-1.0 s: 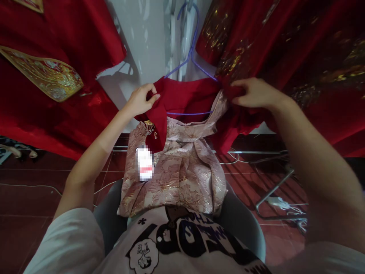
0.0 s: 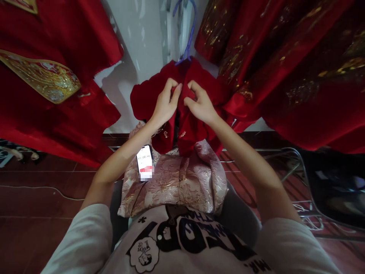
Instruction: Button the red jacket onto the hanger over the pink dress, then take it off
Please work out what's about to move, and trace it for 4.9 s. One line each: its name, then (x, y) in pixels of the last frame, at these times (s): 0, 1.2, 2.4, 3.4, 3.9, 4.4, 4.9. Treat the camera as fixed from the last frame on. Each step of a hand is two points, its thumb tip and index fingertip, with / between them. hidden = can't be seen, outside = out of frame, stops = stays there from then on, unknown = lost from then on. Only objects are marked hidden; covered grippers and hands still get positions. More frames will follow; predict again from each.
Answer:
left hand: (182, 87)/(178, 94) (178, 113)/(176, 112) (181, 116)/(184, 113) (162, 128)/(161, 120) (162, 129)/(164, 123) stops
right hand: (177, 98)/(184, 97) (180, 108)/(181, 103) (184, 123)/(183, 99) (169, 135)/(174, 123) (169, 133)/(168, 122) (165, 126)/(167, 120) (165, 125)/(166, 120)

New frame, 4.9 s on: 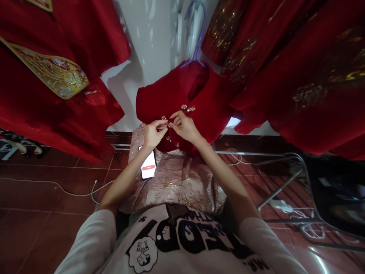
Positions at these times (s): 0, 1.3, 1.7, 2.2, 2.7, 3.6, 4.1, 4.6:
left hand: (165, 127)/(168, 122) (168, 142)/(170, 142) (166, 141)/(169, 141) (165, 140)/(168, 140) (167, 141)/(169, 140) (166, 142)/(169, 140) (172, 144)/(171, 143) (174, 142)/(173, 141)
right hand: (170, 124)/(171, 119) (173, 145)/(178, 142) (175, 144)/(178, 141) (173, 143)/(177, 141) (173, 141)/(176, 140) (173, 141)/(175, 140) (179, 133)/(179, 132) (181, 132)/(180, 131)

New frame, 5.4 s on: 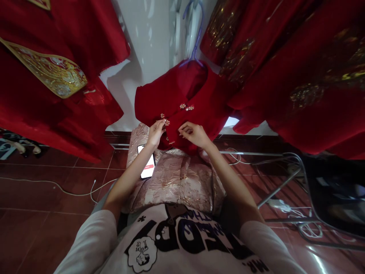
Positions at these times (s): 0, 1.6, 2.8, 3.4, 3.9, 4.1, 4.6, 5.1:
red jacket: (182, 107) (186, 97) (147, 128) (150, 129) stops
pink brocade dress: (175, 177) (175, 177) (177, 166) stops
left hand: (164, 121)/(165, 121) (173, 107)/(169, 107) (150, 87)/(142, 88) (148, 106)/(142, 118) (170, 113)/(172, 114) (173, 118)/(175, 119) (171, 121)/(174, 122) (174, 121)/(175, 123)
right hand: (178, 131)/(180, 131) (177, 104)/(200, 96) (225, 98)/(225, 93) (227, 114)/(227, 116) (229, 107)/(229, 108) (242, 107)/(239, 108) (248, 109)/(246, 108) (226, 88)/(222, 90)

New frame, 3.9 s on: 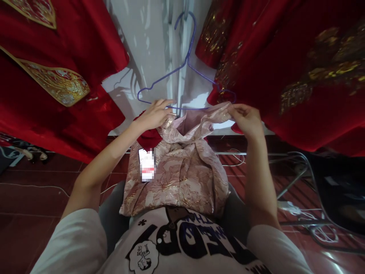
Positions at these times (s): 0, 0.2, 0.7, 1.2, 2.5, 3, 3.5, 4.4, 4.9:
red jacket: (149, 137) (149, 137) (149, 137) (149, 137) (149, 137) (146, 134) (145, 132) (138, 116) (152, 106)
left hand: (168, 116)/(170, 117) (172, 120)/(173, 122) (170, 124)/(173, 125) (172, 124)/(173, 125) (140, 84)/(146, 92) unknown
right hand: (226, 108)/(226, 109) (238, 107)/(236, 108) (245, 109)/(243, 108) (221, 90)/(218, 92) (221, 86)/(219, 94) (221, 86)/(218, 94) (221, 86)/(217, 93) (218, 91)/(220, 98) (192, 99)/(197, 108)

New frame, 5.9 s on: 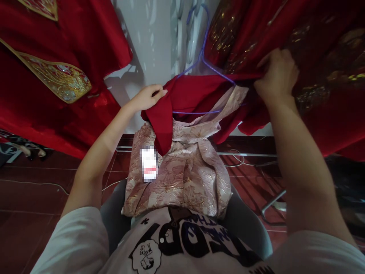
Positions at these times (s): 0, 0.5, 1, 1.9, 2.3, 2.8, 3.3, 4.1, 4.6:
red jacket: (188, 99) (191, 103) (188, 101) (187, 105) (186, 104) (186, 103) (186, 104) (186, 108) (187, 108)
left hand: (166, 91)/(157, 99) (166, 95)/(161, 100) (167, 101)/(158, 100) (179, 115)/(179, 112) (183, 120)/(185, 117) (184, 119)/(185, 119) (183, 120)/(183, 122) (174, 118)/(180, 117) (168, 128)/(172, 123)
right hand: (261, 81)/(257, 67) (213, 101)/(222, 104) (200, 107)/(209, 102) (188, 117)/(193, 108) (189, 115)/(191, 111) (187, 117)/(191, 109) (185, 121)/(188, 108) (195, 134)/(194, 108) (216, 115)/(227, 115)

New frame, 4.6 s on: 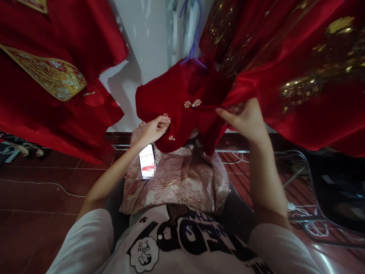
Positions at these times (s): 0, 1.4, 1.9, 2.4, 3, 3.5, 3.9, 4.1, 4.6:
left hand: (165, 126)/(169, 120) (165, 124)/(168, 121) (165, 130)/(165, 126) (169, 139)/(171, 138) (168, 144)/(167, 143) stops
right hand: (214, 111)/(224, 112) (170, 122)/(171, 115) (179, 125)/(180, 124) (182, 140)/(182, 139) (183, 145)/(185, 141) (173, 142)/(176, 140) stops

